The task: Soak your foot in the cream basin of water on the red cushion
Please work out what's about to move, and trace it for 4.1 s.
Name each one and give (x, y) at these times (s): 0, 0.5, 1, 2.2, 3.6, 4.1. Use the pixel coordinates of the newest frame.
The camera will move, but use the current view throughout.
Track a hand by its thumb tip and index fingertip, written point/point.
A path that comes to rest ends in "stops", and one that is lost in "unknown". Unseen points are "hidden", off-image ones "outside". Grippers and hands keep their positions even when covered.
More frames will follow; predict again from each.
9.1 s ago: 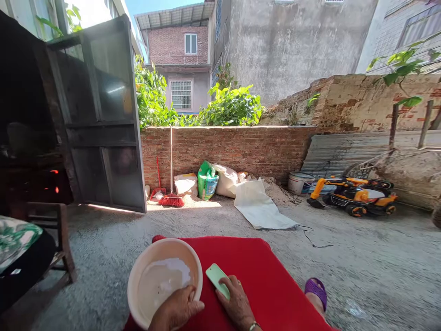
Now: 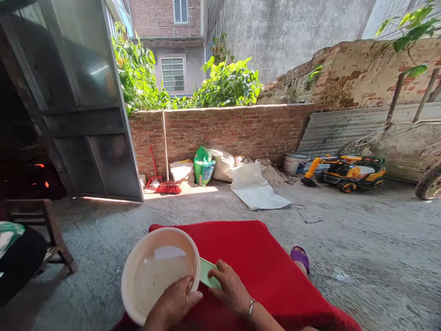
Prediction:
light green scrub brush: (209, 273) (287, 256) (216, 265) (267, 258) (260, 257) (231, 255)
right hand: (213, 287)/(209, 278) (281, 259)/(283, 260) (221, 279)/(218, 270) (265, 263)/(267, 260) (255, 263)/(256, 261) (233, 267)/(231, 261)

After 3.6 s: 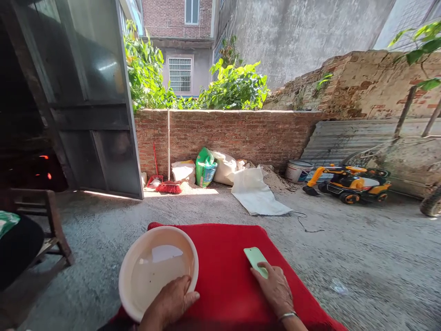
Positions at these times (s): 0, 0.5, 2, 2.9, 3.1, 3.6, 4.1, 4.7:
light green scrub brush: (257, 262) (228, 259) (223, 251) (245, 245) (205, 246) (265, 248) (239, 244) (223, 240)
right hand: (252, 267)/(253, 265) (230, 270)/(228, 264) (224, 261)/(224, 255) (240, 249)/(244, 247) (206, 256)/(206, 250) (263, 251)/(264, 252) (237, 251)/(238, 250) (223, 248)/(224, 245)

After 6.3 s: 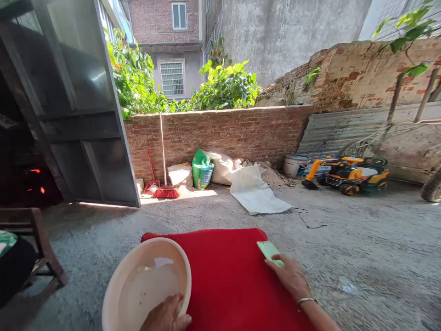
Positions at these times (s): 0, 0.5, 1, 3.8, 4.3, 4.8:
light green scrub brush: (270, 254) (234, 329) (237, 314) (264, 282) (217, 288) (226, 304)
left hand: (184, 317)/(181, 296) (220, 325)/(223, 310) outside/(229, 302) (274, 301)/(254, 275) (221, 304)/(209, 281) (233, 325)/(218, 293)
right hand: (267, 258)/(269, 260) outside unknown

